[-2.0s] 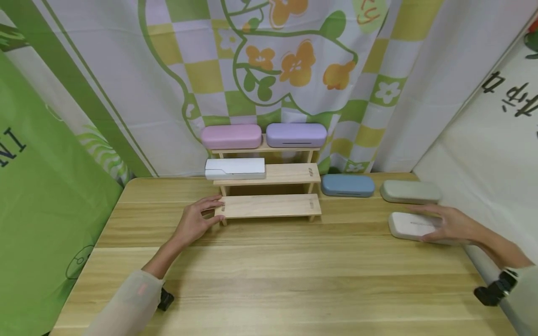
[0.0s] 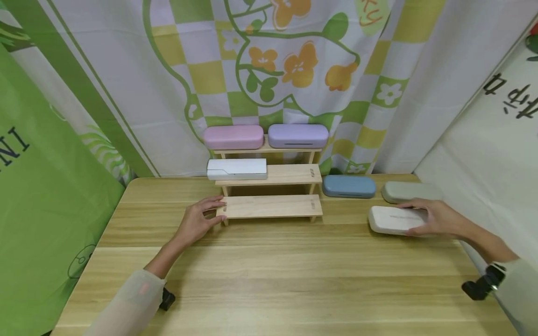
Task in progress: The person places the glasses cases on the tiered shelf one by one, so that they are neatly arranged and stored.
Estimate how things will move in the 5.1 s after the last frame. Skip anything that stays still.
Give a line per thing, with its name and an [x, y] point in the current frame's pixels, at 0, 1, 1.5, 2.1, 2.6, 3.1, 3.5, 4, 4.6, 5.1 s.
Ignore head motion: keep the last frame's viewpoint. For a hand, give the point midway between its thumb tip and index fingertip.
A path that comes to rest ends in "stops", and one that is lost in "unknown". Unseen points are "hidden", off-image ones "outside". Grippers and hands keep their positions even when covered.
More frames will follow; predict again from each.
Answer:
off-white rounded glasses case with lettering: [398, 220] [367, 200] [350, 188] [334, 178] [319, 170] [309, 169] [308, 169] [308, 170] [303, 170] [303, 169]
right hand: [402, 219] [370, 200] [354, 188] [336, 178] [321, 171] [312, 171] [311, 172] stops

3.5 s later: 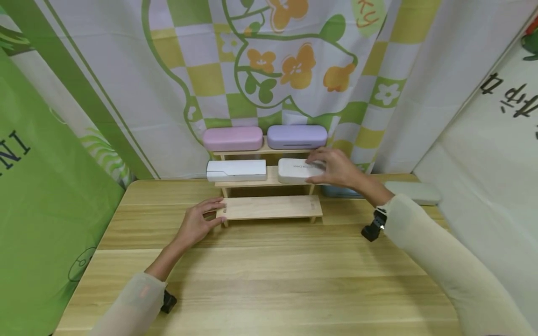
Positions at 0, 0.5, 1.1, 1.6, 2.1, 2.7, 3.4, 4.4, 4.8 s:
right hand: [310, 173] [310, 174] [306, 173] [306, 174] [320, 173] [341, 174] [349, 182] [351, 186] [351, 187]

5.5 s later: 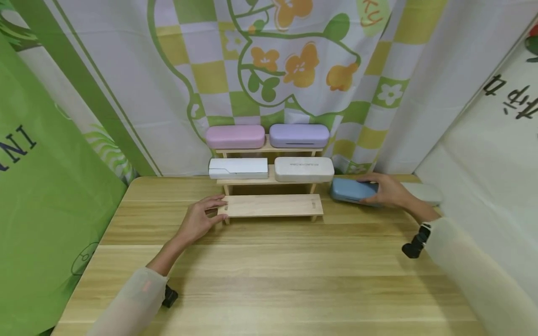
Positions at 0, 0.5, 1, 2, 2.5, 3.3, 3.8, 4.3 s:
blue glasses case: [357, 191] [361, 196] [359, 203] [311, 211] [288, 206] [261, 204] [250, 204] [246, 203]
left hand: [232, 210] [230, 209] [227, 208] [224, 202] stops
right hand: [360, 191] [365, 195] [364, 203] [318, 210] [294, 206] [266, 204] [256, 203] [251, 204]

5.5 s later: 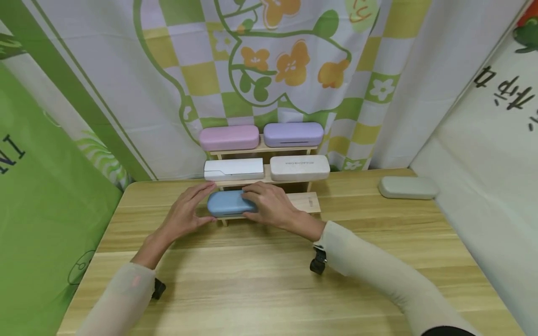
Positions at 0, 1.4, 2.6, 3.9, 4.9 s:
pale green glasses case: [409, 188] [409, 188] [409, 188] [406, 189] [398, 197]
right hand: [247, 204] [315, 208] [388, 190] [408, 189] [402, 197]

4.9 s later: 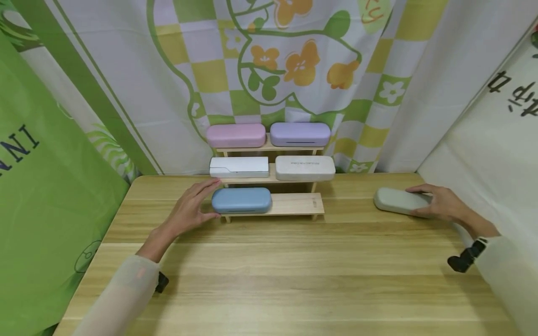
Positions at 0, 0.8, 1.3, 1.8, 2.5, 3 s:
pale green glasses case: [404, 202] [382, 199] [365, 197] [345, 199] [318, 200] [310, 201]
right hand: [409, 201] [388, 199] [372, 198] [354, 199] [327, 199] [318, 201]

